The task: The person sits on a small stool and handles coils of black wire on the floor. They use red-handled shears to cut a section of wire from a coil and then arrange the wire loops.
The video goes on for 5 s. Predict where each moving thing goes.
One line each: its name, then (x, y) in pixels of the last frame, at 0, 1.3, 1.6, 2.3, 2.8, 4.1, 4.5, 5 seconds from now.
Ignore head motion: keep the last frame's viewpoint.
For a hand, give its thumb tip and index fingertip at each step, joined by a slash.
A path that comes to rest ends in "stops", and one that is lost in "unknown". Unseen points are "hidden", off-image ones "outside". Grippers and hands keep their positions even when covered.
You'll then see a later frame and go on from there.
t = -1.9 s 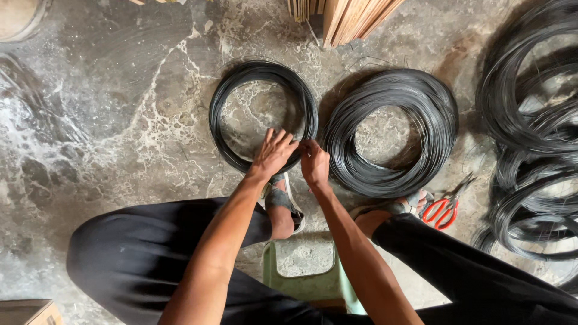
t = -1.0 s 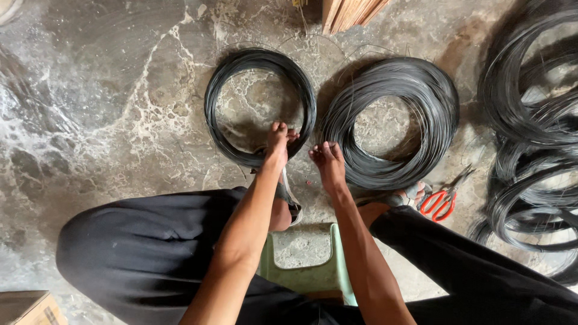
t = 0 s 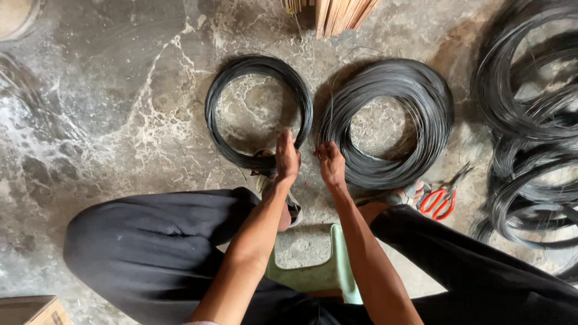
left hand: (296, 145)/(292, 132) (290, 138)/(287, 135) (320, 142)/(314, 133) (317, 147)/(318, 151) (317, 146)/(324, 151) (294, 127)/(294, 130) (293, 134)/(294, 136) (304, 132)/(303, 132)
right hand: (320, 144)/(318, 148) (285, 147)/(286, 145) (291, 153)/(294, 147) (284, 165)/(292, 155) (291, 179)/(292, 171) (310, 150)/(309, 151) (303, 135)/(303, 137) (297, 143)/(296, 139)

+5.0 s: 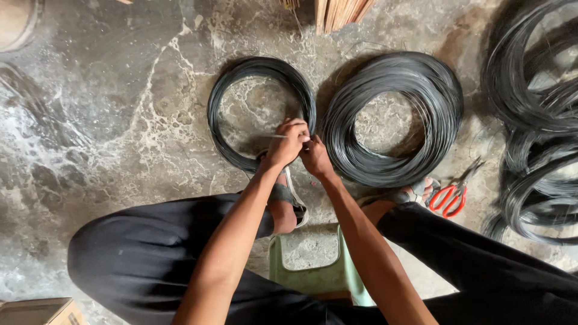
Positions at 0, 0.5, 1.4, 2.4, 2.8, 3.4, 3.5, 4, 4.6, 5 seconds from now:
left hand: (309, 135)/(307, 135) (291, 146)/(294, 145) (304, 164)/(306, 163) (299, 154)/(305, 142) (300, 146)/(300, 143) (301, 147)/(302, 143) (298, 145)/(303, 141) (299, 148)/(303, 137) (301, 142)/(302, 137) (298, 142)/(298, 141)
right hand: (301, 146)/(300, 142) (303, 147)/(303, 146) (302, 150)/(305, 148) (302, 138)/(302, 135) (309, 142)/(318, 144) (297, 158)/(302, 147) (296, 157)/(301, 145) (297, 155)/(297, 157) (299, 165)/(298, 166) (308, 139)/(310, 138)

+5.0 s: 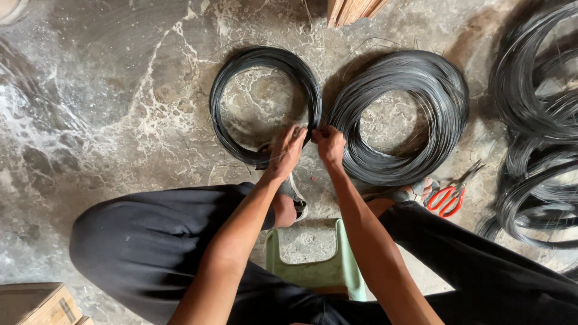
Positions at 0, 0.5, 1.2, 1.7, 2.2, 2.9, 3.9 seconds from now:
left hand: (304, 134)/(304, 133) (302, 139)/(303, 130) (303, 150)/(302, 143) (310, 126)/(303, 117) (287, 116)/(289, 121) (220, 84)/(224, 91) (202, 89)/(207, 91)
right hand: (313, 132)/(315, 130) (302, 146)/(301, 133) (296, 161)/(296, 153) (306, 150)/(306, 149) (297, 143)/(298, 140) (299, 143)/(300, 143) (221, 101)/(221, 102)

